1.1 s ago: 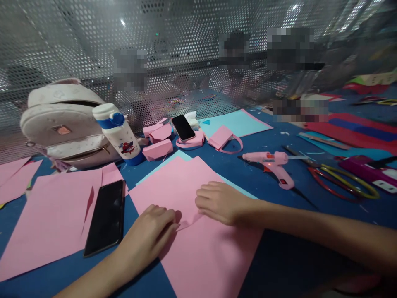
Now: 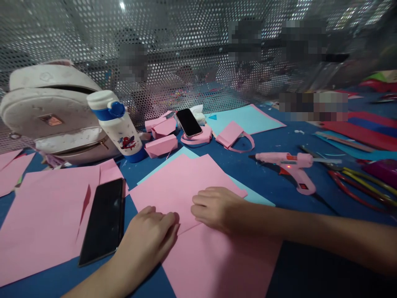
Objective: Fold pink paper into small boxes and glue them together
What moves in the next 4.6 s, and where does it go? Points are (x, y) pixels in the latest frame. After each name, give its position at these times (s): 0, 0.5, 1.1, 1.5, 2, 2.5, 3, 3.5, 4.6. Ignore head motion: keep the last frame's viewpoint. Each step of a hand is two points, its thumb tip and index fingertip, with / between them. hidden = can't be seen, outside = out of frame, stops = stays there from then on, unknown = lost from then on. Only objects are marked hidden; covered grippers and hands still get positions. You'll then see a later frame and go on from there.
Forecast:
pink paper sheet with a creased edge: (191, 190) (191, 191) (190, 194) (189, 191) (189, 191) (188, 190) (188, 192) (186, 193) (182, 189)
left hand: (173, 220)/(172, 230) (173, 218)/(170, 232) (163, 218)/(163, 226) (162, 217)/(163, 224) (165, 212)/(157, 227) (179, 228)/(198, 218) (164, 235)/(181, 225) (126, 247)/(162, 240) (174, 220)/(173, 228)
right hand: (198, 212)/(204, 218) (198, 210)/(203, 217) (229, 203)/(239, 208) (226, 199)/(237, 205) (226, 199)/(236, 205) (225, 200)/(234, 205) (225, 201)/(232, 204) (224, 202)/(229, 203) (212, 233)/(193, 211)

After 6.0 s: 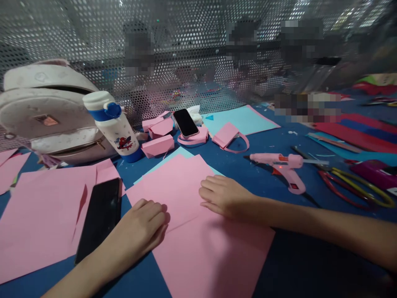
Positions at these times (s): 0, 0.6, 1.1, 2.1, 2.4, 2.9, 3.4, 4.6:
left hand: (165, 220)/(166, 227) (183, 221)/(195, 209) (147, 245)/(171, 228) (214, 220)/(225, 205) (227, 209)/(229, 201) (199, 216)/(223, 206) (192, 225)/(208, 210) (139, 234)/(165, 220)
right hand: (201, 203)/(208, 202) (199, 203)/(206, 198) (200, 202)/(206, 199) (208, 190)/(204, 191) (209, 180)/(203, 177) (206, 190)/(203, 194) (210, 189)/(205, 196) (208, 192)/(201, 196)

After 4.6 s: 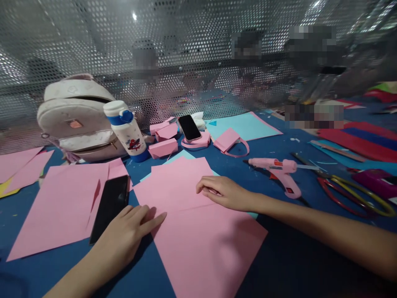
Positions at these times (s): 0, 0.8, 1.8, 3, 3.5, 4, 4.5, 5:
pink paper sheet with a creased edge: (184, 185) (187, 181) (247, 281) (221, 236) (223, 237) (234, 244) (227, 233) (224, 229)
left hand: (142, 223)/(166, 214) (197, 211)/(198, 204) outside/(216, 252) unknown
right hand: (206, 191)/(199, 194) (211, 174)/(206, 177) (219, 185)/(211, 173) (193, 183)/(192, 180) (192, 183)/(193, 182) (192, 190)/(193, 190) (189, 195)/(196, 200) (189, 195)/(195, 200)

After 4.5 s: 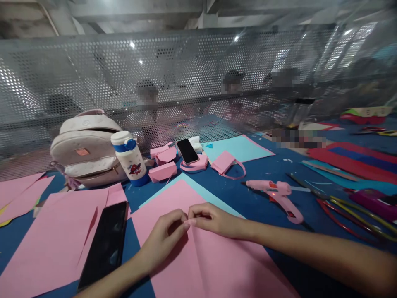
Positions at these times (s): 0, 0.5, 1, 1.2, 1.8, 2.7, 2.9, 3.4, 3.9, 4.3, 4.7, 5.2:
pink paper sheet with a creased edge: (230, 267) (226, 262) (221, 266) (220, 265) (221, 266) (223, 269) (224, 269) (223, 271) (223, 270) (223, 270) (221, 269) (223, 276)
left hand: (191, 221)/(184, 233) (189, 222)/(183, 234) (187, 219)/(178, 229) (187, 219)/(178, 229) (188, 221)/(181, 229) (189, 226)/(182, 233) (190, 229)/(181, 237) (189, 234)/(179, 238) (188, 237)/(180, 242) (189, 240)/(181, 245) (191, 241)/(181, 245) (188, 233)/(183, 241)
right hand: (188, 222)/(195, 228) (188, 222)/(194, 228) (190, 219)/(199, 220) (190, 219)/(200, 220) (191, 217)/(200, 219) (191, 219)/(201, 221) (192, 220)/(201, 221) (192, 221)/(201, 221) (192, 220)/(201, 220) (192, 219)/(201, 220) (192, 217)/(201, 218) (192, 219)/(200, 217)

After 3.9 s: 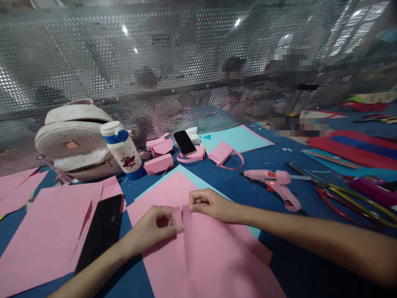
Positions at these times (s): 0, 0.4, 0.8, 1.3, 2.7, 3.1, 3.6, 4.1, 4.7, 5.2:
left hand: (184, 227)/(176, 233) (185, 231)/(177, 235) (186, 231)/(176, 235) (184, 224)/(179, 231) (182, 237)/(174, 242) (182, 241)/(173, 241) (182, 243)/(176, 245) (184, 249)/(174, 247) (183, 256)/(172, 257) (180, 250)/(175, 253)

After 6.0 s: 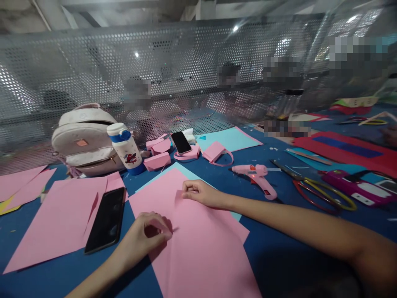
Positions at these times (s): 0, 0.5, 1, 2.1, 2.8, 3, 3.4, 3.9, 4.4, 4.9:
pink paper sheet with a creased edge: (206, 248) (207, 257) (210, 261) (159, 261) (168, 246) (168, 245) (168, 246) (169, 246) stops
left hand: (171, 232)/(169, 238) (172, 239)/(163, 246) (176, 246)/(165, 251) (186, 209)/(173, 215) (184, 202)/(178, 216) (182, 202)/(175, 216) (181, 202)/(176, 217) (185, 202)/(179, 214) (181, 201)/(178, 210) (181, 205)/(179, 212)
right hand: (180, 196)/(189, 196) (180, 198)/(188, 199) (180, 197)/(188, 198) (178, 210)/(188, 212) (179, 203)/(192, 210) (179, 203)/(193, 210) (178, 201)/(192, 209) (178, 200)/(190, 207) (177, 200)/(188, 206) (178, 199)/(187, 205)

